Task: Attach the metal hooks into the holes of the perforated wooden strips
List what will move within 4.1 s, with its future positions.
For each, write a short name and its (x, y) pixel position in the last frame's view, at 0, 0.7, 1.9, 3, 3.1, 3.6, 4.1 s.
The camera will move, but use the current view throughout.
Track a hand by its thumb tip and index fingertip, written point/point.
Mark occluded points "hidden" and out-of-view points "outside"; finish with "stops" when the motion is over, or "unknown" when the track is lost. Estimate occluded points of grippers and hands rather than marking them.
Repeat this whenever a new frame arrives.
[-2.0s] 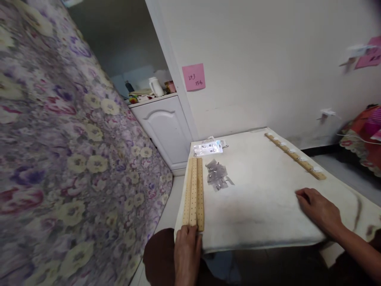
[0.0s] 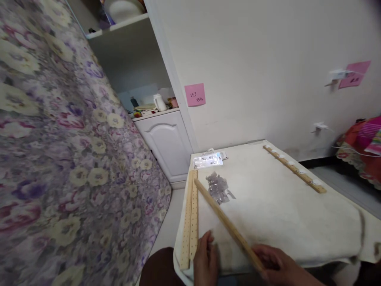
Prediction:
perforated wooden strip: (229, 225) (258, 227) (264, 230) (262, 229) (264, 230) (256, 225) (260, 228)
left hand: (214, 246)/(212, 234) (215, 227)/(205, 213) (213, 215)/(208, 204) (213, 215)/(208, 204) (213, 215)/(208, 205) (206, 205)/(208, 199) (211, 212)/(213, 207)
right hand: (263, 276)/(248, 257) (315, 253)/(292, 235) (316, 254)/(301, 238) (306, 245)/(303, 240) (293, 232)/(299, 234) (224, 203)/(224, 203) (225, 198)/(225, 200)

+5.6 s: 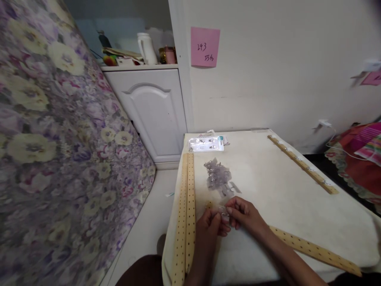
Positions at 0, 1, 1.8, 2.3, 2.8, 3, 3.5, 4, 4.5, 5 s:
perforated wooden strip: (277, 234) (277, 234) (277, 234) (277, 234) (277, 234) (277, 234) (277, 234) (277, 234) (271, 237) (253, 244)
metal hook with clear pad: (224, 211) (220, 199) (214, 199) (212, 201) (209, 205) stops
left hand: (222, 213)/(223, 217) (209, 213)/(210, 207) (209, 234)/(214, 213) (209, 234)/(214, 213) (210, 232)/(214, 212) (210, 232)/(213, 213) (210, 231)/(213, 213) (209, 234)/(214, 216) (213, 235)/(220, 227) (214, 233)/(220, 224)
right hand: (226, 208)/(228, 211) (223, 200)/(223, 198) (222, 199)/(219, 199) (222, 198)/(219, 200) (220, 201)/(219, 199) (220, 204)/(218, 200) (219, 206)/(217, 201) (244, 212)/(243, 207) (271, 240)/(272, 238) (255, 252)/(258, 246)

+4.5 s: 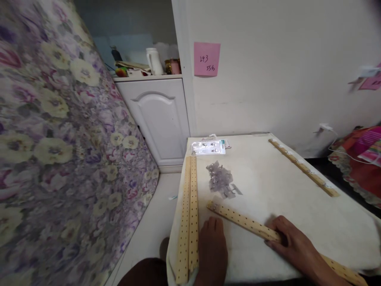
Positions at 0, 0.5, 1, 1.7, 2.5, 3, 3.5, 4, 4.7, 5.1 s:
perforated wooden strip: (271, 235) (253, 241) (248, 238) stops
metal hook with clear pad: hidden hidden (232, 196) (229, 194) (229, 213) (228, 219) (228, 214) (223, 210) (223, 207) (223, 207)
left hand: (215, 233)/(221, 226) (216, 231)/(222, 224) (216, 229)/(222, 220) (216, 226)/(222, 219) (223, 218)/(222, 220) (225, 218)/(225, 225) (222, 220)/(225, 228) (214, 225)/(216, 215) (213, 233)/(218, 214) (214, 232)/(218, 214)
right hand: (271, 240)/(272, 238) (255, 251)/(259, 245) (236, 202)/(237, 204) (232, 197)/(236, 203) (235, 217)/(239, 222) (238, 217)/(236, 226) (232, 212)/(232, 210) (230, 206)/(228, 206) (229, 203)/(228, 202) (229, 203)/(228, 202)

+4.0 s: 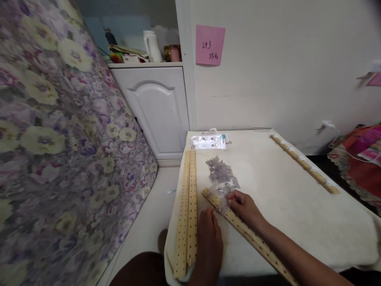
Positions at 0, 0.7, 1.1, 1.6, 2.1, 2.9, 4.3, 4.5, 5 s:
perforated wooden strip: (248, 234) (248, 234) (248, 234) (248, 234) (248, 234) (248, 234) (236, 226) (237, 225) (240, 228)
metal hook with clear pad: (223, 206) (223, 202) (222, 202) (222, 201) (221, 201) (221, 200) (214, 194) stops
left hand: (213, 220)/(215, 210) (212, 228)/(217, 209) (213, 227)/(217, 209) (214, 228)/(217, 210) (213, 228)/(219, 211) (211, 228)/(218, 211) (214, 229)/(220, 220) (213, 228)/(220, 219) (214, 225)/(221, 222)
right hand: (229, 202)/(227, 201) (229, 198)/(228, 197) (229, 199)/(228, 198) (229, 198)/(228, 198) (226, 201)/(227, 199) (224, 203)/(227, 198) (236, 232)/(237, 225) (237, 222)/(236, 216) (229, 192)/(229, 189)

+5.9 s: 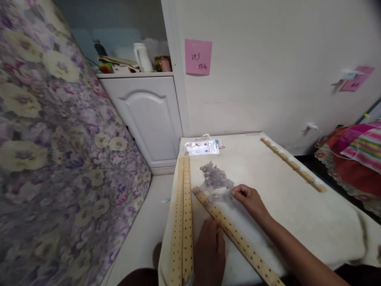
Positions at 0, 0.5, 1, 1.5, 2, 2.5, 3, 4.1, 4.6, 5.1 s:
metal hook with clear pad: (228, 194) (222, 219) (224, 222) (222, 214) stops
left hand: (219, 230)/(224, 226) (230, 232)/(224, 220) (226, 231)/(218, 220) (215, 235)/(219, 225) (214, 240)/(218, 222) (213, 242)/(218, 222) (213, 243)/(218, 223) (213, 243)/(219, 223) (211, 244)/(219, 223) (210, 245)/(219, 225)
right hand: (233, 192)/(233, 196) (223, 221)/(224, 224) (230, 219)/(230, 216) (225, 208)/(223, 208) (226, 207)/(221, 205) (225, 207)/(221, 205) (224, 210)/(221, 206) (222, 212)/(221, 207) (223, 211)/(222, 204) (227, 198)/(225, 193)

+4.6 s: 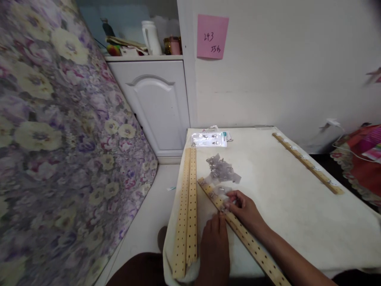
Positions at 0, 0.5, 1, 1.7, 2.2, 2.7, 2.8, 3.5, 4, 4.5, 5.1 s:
metal hook with clear pad: (224, 190) (224, 190) (226, 188) (246, 219) (242, 223) (242, 224) (241, 224) (241, 226) (241, 225) (241, 224) (240, 222)
left hand: (215, 234)/(224, 215) (213, 235)/(223, 216) (215, 238)/(224, 218) (220, 235)/(229, 224) (226, 244)/(233, 226) (226, 243)/(234, 225) (226, 243)/(234, 226) (228, 243)/(235, 227) (229, 242)/(235, 226) (226, 244)/(235, 226) (227, 239)/(232, 226)
right hand: (228, 204)/(228, 197) (232, 191)/(230, 186) (232, 193)/(234, 191) (249, 211)/(251, 216) (242, 214)/(241, 218) (241, 215)/(240, 219) (241, 215)/(240, 219) (241, 215)/(239, 219) (240, 221)/(239, 216) (242, 220)/(239, 213) (240, 176)/(240, 172)

